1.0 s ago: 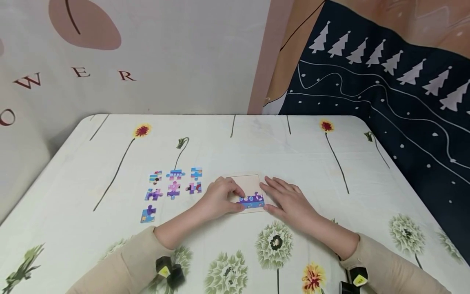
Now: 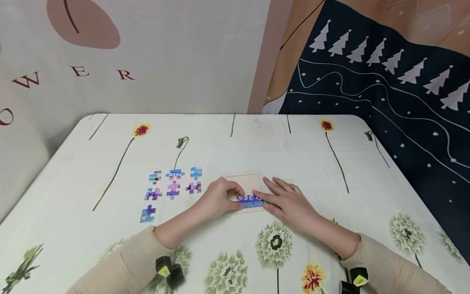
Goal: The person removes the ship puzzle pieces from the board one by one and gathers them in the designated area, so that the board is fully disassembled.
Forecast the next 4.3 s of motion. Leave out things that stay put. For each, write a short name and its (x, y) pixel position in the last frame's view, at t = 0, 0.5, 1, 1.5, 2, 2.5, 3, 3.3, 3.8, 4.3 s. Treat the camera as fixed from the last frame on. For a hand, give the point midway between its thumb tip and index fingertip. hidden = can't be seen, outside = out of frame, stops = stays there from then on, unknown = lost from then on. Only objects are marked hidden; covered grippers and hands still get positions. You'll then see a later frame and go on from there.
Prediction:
blue and purple edge puzzle piece: (246, 202) (246, 201) (245, 201) (231, 200) (203, 206) (184, 210) (174, 210) stops
left hand: (237, 203) (237, 202) (235, 200) (222, 197) (193, 206) (174, 209) (165, 210) (164, 210) (166, 210) (171, 208)

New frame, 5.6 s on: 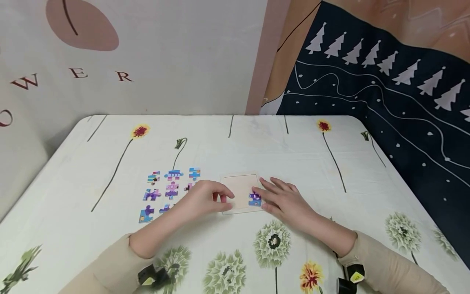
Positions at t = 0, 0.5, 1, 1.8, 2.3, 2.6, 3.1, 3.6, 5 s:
blue and purple corner puzzle piece: (255, 199) (255, 199) (255, 198) (255, 200) (254, 200) (253, 200) (248, 196) (219, 201) (191, 207)
left hand: (226, 204) (240, 200) (247, 197) (248, 200) (246, 196) (247, 194) (240, 191) (211, 195) (186, 202)

